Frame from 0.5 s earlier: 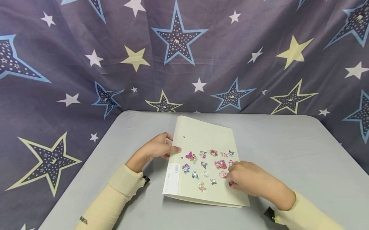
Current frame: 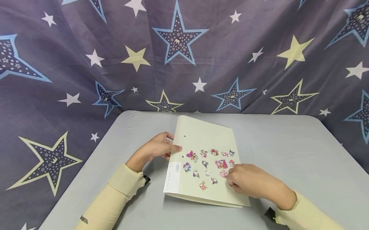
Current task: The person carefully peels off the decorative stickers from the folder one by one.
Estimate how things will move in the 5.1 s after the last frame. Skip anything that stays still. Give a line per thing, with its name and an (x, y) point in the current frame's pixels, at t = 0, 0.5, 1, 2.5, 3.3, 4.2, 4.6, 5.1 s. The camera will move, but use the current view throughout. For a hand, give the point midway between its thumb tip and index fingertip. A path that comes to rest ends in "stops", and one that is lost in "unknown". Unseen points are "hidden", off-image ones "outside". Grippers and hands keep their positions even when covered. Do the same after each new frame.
right hand: (232, 184) (229, 181) (230, 176) (247, 169) (225, 173) (221, 175) (221, 173) (224, 172)

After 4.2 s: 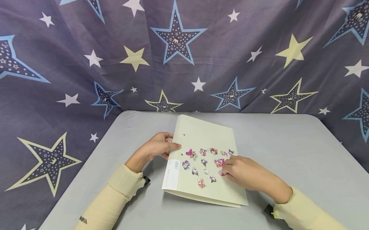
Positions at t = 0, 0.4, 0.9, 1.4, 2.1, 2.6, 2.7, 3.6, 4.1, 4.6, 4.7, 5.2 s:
light pink cartoon sticker: (222, 172) (222, 172) (223, 170) (223, 169) (226, 168) (228, 165) (231, 163) (242, 170) stops
right hand: (220, 175) (220, 173) (223, 171) (225, 171) (227, 168) (230, 164) (232, 163) (244, 157) (236, 162) (226, 159) (225, 160) (222, 161)

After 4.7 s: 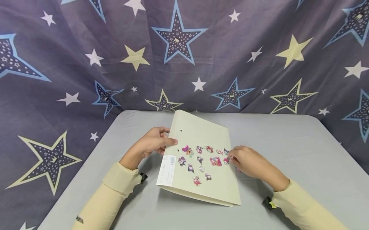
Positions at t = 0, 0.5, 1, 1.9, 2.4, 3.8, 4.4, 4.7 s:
pink and white cartoon sticker: (227, 160) (227, 160) (226, 161) (226, 160) (226, 160) (239, 162) stops
right hand: (225, 160) (222, 160) (222, 161) (224, 160) (223, 160) (238, 158) (239, 159) (236, 157)

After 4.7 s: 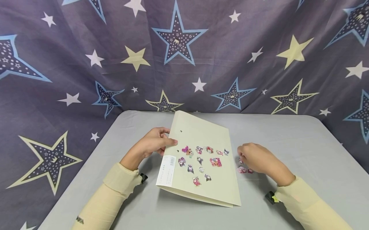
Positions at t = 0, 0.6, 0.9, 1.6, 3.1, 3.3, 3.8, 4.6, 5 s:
dark purple cartoon sticker: (208, 178) (208, 178) (208, 178) (208, 178) (207, 178) (207, 178) (208, 176) (209, 172) (212, 169)
right hand: (236, 157) (222, 161) (216, 166) (208, 177) (207, 176) (206, 177) (206, 175) (208, 170) (212, 165)

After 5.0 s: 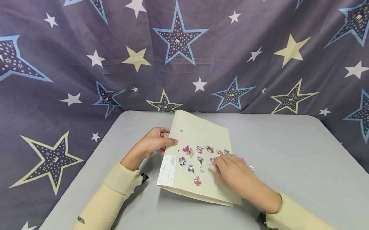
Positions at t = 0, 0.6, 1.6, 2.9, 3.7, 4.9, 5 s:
dark purple cartoon sticker: (213, 168) (239, 163) (242, 164) (247, 166) stops
right hand: (212, 164) (239, 157) (241, 161) (203, 176) (193, 182) stops

